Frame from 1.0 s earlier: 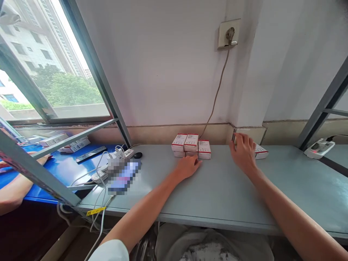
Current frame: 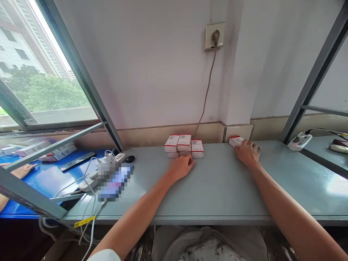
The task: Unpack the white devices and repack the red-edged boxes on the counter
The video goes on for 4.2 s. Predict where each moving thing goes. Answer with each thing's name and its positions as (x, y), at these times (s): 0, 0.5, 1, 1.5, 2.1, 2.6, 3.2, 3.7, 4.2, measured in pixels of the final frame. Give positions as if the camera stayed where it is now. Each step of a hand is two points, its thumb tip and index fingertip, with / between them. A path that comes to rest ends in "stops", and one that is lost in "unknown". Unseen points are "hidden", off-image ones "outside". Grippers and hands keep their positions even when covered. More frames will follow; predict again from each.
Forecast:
white box with red edges: (239, 144) (218, 138) (198, 152) (196, 159) (191, 159) (196, 163) (197, 164) (194, 167) (194, 167)
left hand: (194, 161)/(191, 164) (197, 156)/(194, 156) (194, 150)/(191, 149) (193, 151)/(195, 145) (187, 148)/(193, 151) (195, 154)/(196, 146) (196, 156)/(198, 147) (197, 155)/(198, 152) (195, 156)/(196, 152)
right hand: (237, 146)/(244, 144) (217, 145)/(223, 133) (199, 161)/(201, 145) (202, 152)/(207, 151) (198, 160)/(200, 147) (198, 160)/(199, 145) (198, 160)/(197, 150) (197, 162)/(196, 153) (196, 163)/(196, 152)

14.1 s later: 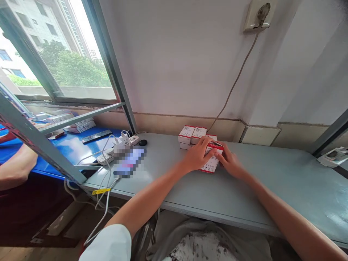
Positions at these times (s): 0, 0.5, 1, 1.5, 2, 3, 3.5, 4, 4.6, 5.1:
right hand: (214, 152)/(214, 144) (214, 152)/(214, 144) (214, 152)/(214, 144) (215, 151)/(214, 144) (215, 152)/(214, 144) (215, 153)/(215, 154) (215, 153)/(216, 146) stops

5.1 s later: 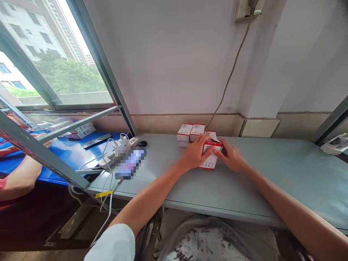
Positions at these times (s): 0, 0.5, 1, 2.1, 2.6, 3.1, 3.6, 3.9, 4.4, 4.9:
right hand: (213, 150)/(214, 143) (213, 150)/(214, 143) (213, 150)/(214, 144) (213, 150)/(213, 151) (213, 150)/(215, 154) (213, 150)/(214, 154) (213, 150)/(215, 156) (213, 150)/(217, 158) stops

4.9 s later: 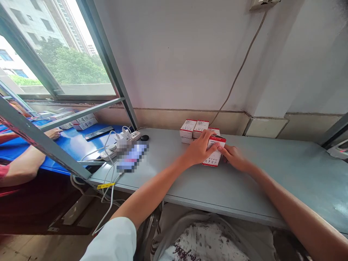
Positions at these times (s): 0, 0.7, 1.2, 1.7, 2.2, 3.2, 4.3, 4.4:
right hand: (218, 146)/(220, 156) (219, 146)/(221, 157) (219, 146)/(223, 158) (220, 147)/(223, 158) (219, 147)/(224, 158) (218, 147)/(219, 149) stops

